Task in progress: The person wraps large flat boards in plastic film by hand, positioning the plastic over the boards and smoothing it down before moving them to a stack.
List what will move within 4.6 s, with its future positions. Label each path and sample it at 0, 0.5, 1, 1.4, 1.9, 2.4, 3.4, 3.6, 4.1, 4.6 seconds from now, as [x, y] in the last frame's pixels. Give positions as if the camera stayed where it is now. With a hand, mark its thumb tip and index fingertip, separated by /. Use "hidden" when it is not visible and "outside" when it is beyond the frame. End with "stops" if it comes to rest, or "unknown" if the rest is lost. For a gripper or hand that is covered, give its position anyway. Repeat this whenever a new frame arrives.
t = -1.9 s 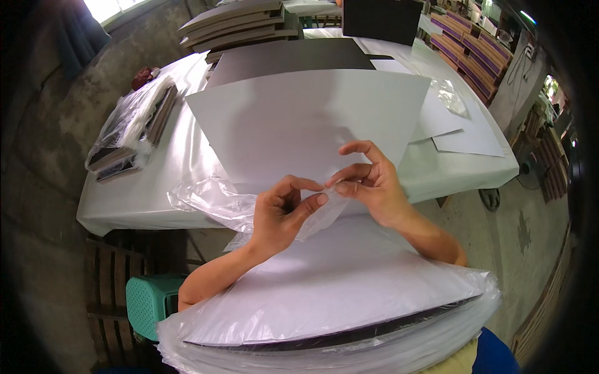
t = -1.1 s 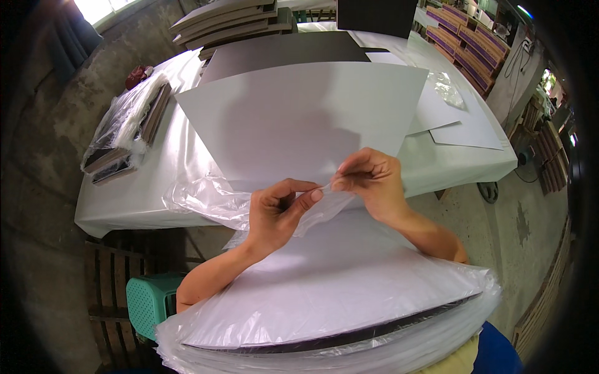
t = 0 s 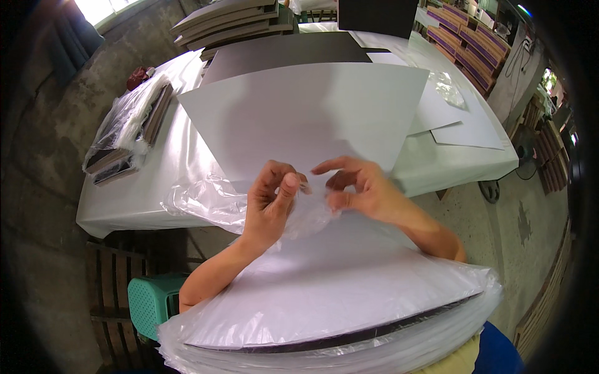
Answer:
clear plastic bag: [239, 206] [349, 208] [279, 188] [294, 208] [310, 199] [359, 188] [300, 112] [310, 141] [321, 215] hidden
large white-faced board: [299, 129] [299, 129] [299, 129] [299, 129] [299, 129] [299, 129] [296, 155] [301, 176] [322, 210] hidden
left hand: [301, 185]/[299, 175] [264, 292]/[268, 281] [225, 229]/[235, 214] [257, 245]/[267, 229] [252, 233]/[261, 214] [254, 251]/[262, 232] [164, 140]/[170, 121] [192, 146]/[203, 139] [247, 219]/[250, 211] [237, 231]/[237, 221]
right hand: [330, 194]/[319, 174] [456, 100]/[453, 81] [408, 233]/[374, 207] [384, 257]/[355, 231] [424, 212]/[398, 183] [419, 181]/[400, 157] [450, 102]/[441, 78] [467, 127]/[459, 109] [411, 184]/[410, 176] [410, 188]/[412, 179]

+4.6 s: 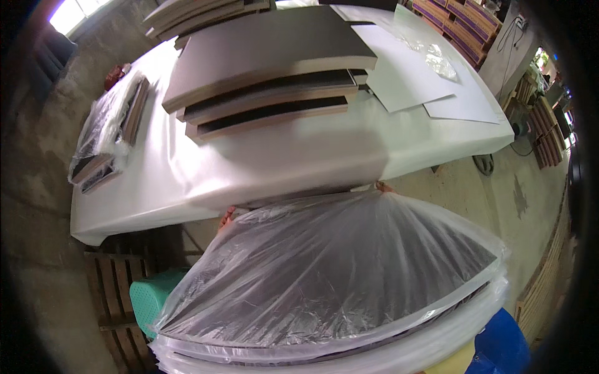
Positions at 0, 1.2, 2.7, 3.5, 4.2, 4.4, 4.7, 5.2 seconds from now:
bundle of plastic-wrapped black boards: [328, 280] [325, 288] [305, 190] hidden [287, 114] [270, 134] [176, 215] [263, 92]
left hand: [227, 223]/[225, 213] [198, 231]/[196, 215] [204, 225]/[199, 201] [62, 30]/[84, 32] [207, 176]/[196, 160] [153, 165]/[144, 156] [135, 70]/[134, 58] [157, 71]/[148, 68]
right hand: [405, 166]/[406, 156] [416, 180]/[420, 171] [404, 182]/[414, 170] outside unknown

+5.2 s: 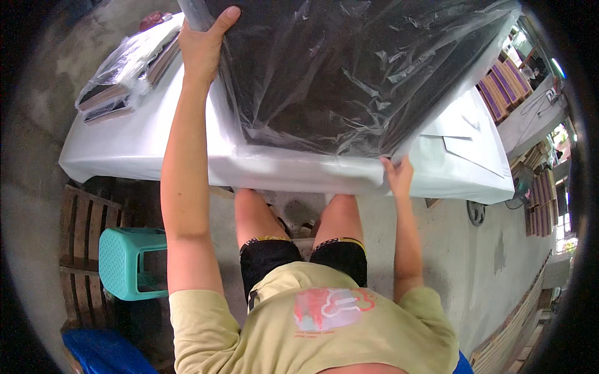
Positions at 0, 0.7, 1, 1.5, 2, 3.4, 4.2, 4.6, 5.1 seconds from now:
bundle of plastic-wrapped black boards: [342, 61] [338, 59] [344, 65] [333, 70] [332, 60] [316, 64] [328, 57] [339, 15] [348, 9]
left hand: [229, 10]/[214, 8] [229, 11]/[207, 7] [230, 8]/[215, 7] [228, 13]/[209, 13] [221, 136]/[217, 123] [235, 134]/[229, 134] [238, 138]/[231, 133] [224, 137]/[223, 140] [273, 93]/[246, 88]
right hand: [384, 157]/[399, 146] [388, 158]/[383, 159] [411, 174]/[405, 170] [426, 185]/[426, 183] [470, 52]/[467, 45] [466, 48]/[461, 42] [461, 50]/[456, 48] [452, 44]/[452, 39] [458, 53]/[456, 46]

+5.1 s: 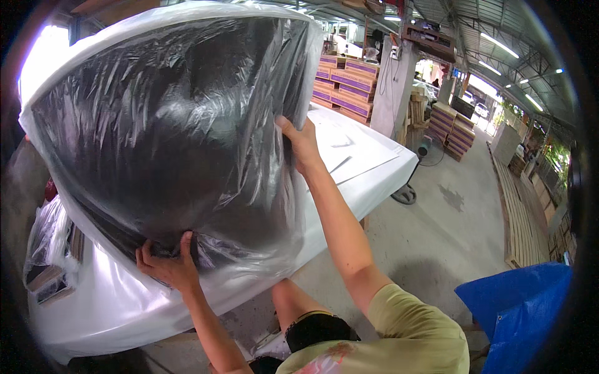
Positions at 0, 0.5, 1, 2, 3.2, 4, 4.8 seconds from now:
bundle of plastic-wrapped black boards: [187, 145] [175, 151] [188, 194] [184, 193] [151, 150] [57, 226] [77, 248]
left hand: [172, 240]/[152, 246] [156, 268]/[140, 271] [150, 289]/[147, 285] [170, 324]/[163, 323] [98, 219]/[90, 207] [30, 290]/[28, 273] [56, 306]/[56, 301]
right hand: [280, 120]/[281, 111] [276, 117]/[277, 109] [282, 108]/[280, 102] [284, 110]/[288, 104] [297, 135]/[290, 132] [145, 200]/[146, 196] [147, 249]/[160, 236]

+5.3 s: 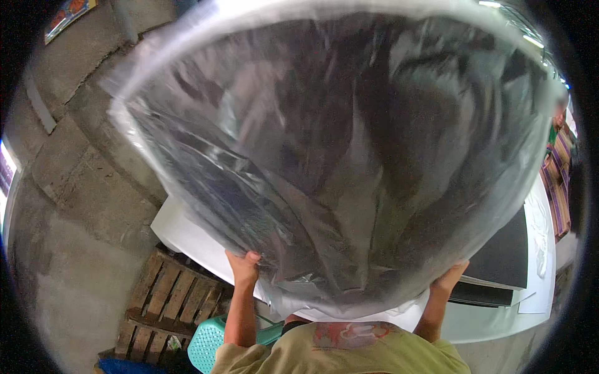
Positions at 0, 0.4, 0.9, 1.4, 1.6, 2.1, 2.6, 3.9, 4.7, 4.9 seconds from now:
bundle of plastic-wrapped black boards: [342, 154] [320, 117] [285, 115] [267, 157] [265, 165] [264, 168] [287, 175] [271, 155] [279, 159] [282, 160]
left hand: [254, 247]/[236, 231] [241, 184]/[237, 171] [253, 180]/[257, 173] [266, 181]/[269, 179] [269, 184]/[272, 185] [275, 191]/[278, 195] [205, 197]/[211, 197] [199, 167]/[198, 171] [218, 148]/[219, 160] [220, 150]/[219, 160]
right hand: [455, 255]/[455, 246] [485, 107]/[478, 102] [359, 39]/[366, 34] [296, 85]/[317, 87] [296, 102]/[317, 104] [301, 111]/[319, 117] [304, 118]/[314, 115] [339, 171]/[341, 179] [341, 169]/[341, 174] [338, 175]/[354, 180]

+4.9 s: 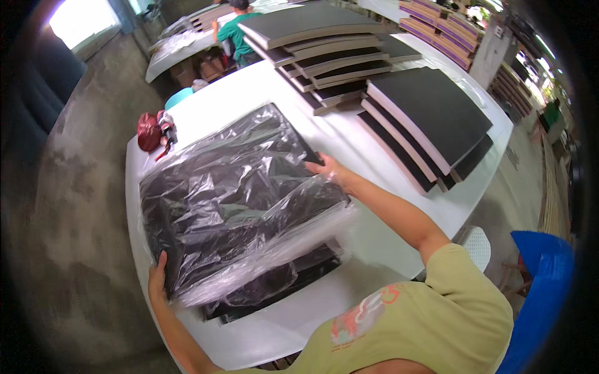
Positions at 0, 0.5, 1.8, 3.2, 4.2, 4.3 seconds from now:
bundle of plastic-wrapped black boards: [239, 201] [231, 198] [247, 159] stops
left hand: [163, 251]/[168, 260] [159, 268]/[138, 262] [453, 237]/[454, 224] [477, 200]/[479, 191] [491, 157]/[491, 148] [491, 151]/[491, 142]
right hand: [305, 165]/[312, 157] [332, 171]/[343, 150] [437, 291]/[436, 292] [489, 160]/[488, 157] [495, 151]/[493, 152] [498, 149]/[496, 149]

